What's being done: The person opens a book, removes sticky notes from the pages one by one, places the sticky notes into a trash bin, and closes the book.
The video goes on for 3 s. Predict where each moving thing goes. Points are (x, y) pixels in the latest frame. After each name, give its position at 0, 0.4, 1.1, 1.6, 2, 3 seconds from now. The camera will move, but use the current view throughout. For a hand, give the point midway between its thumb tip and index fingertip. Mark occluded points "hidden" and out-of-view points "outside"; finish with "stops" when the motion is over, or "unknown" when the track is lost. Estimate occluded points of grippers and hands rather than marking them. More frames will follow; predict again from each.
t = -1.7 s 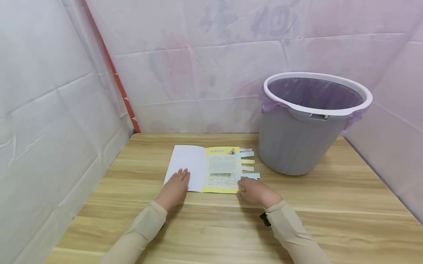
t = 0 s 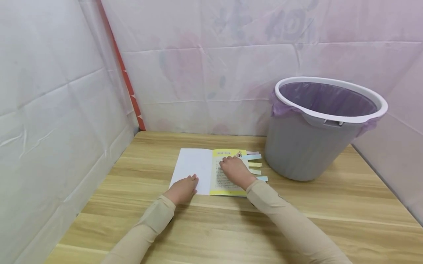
pale blue-green square sticky note: (222, 167) (225, 165) (230, 161) (233, 158) (237, 155) (249, 138)
right hand: (231, 168) (237, 166) (245, 161) (249, 157) (253, 154) (263, 139)

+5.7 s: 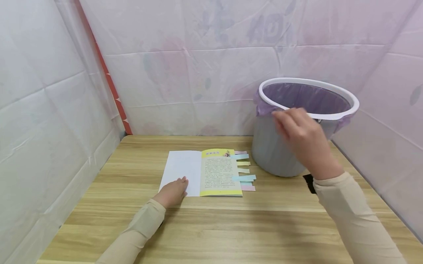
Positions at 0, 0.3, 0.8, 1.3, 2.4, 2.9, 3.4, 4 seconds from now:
light blue sticky strip: (245, 178) (245, 178) (245, 178) (238, 177) (237, 177) (241, 169) (243, 147) hidden
right hand: (285, 116) (257, 146) (250, 181) (250, 181) (249, 181) (254, 173) (259, 151) unknown

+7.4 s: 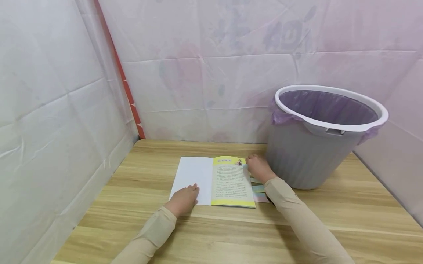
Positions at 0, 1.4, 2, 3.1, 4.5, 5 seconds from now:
light blue sticky strip: (246, 166) (245, 167) (249, 166) (248, 167) (247, 162) (244, 149)
right hand: (256, 167) (254, 170) (260, 168) (259, 166) (262, 163) (261, 151)

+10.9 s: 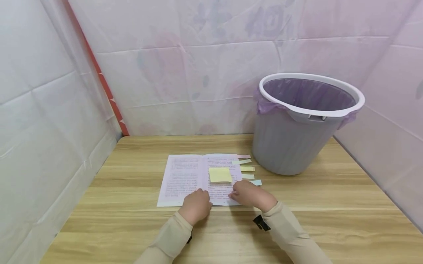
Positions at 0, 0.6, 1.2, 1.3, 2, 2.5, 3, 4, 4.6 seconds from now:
yellow square sticky note: (220, 175) (216, 176) (215, 171) (215, 171) (218, 170) (221, 167) (225, 163) (240, 136) hidden
right hand: (241, 199) (230, 182) (229, 178) (229, 178) (232, 177) (235, 173) (239, 169) (263, 139) unknown

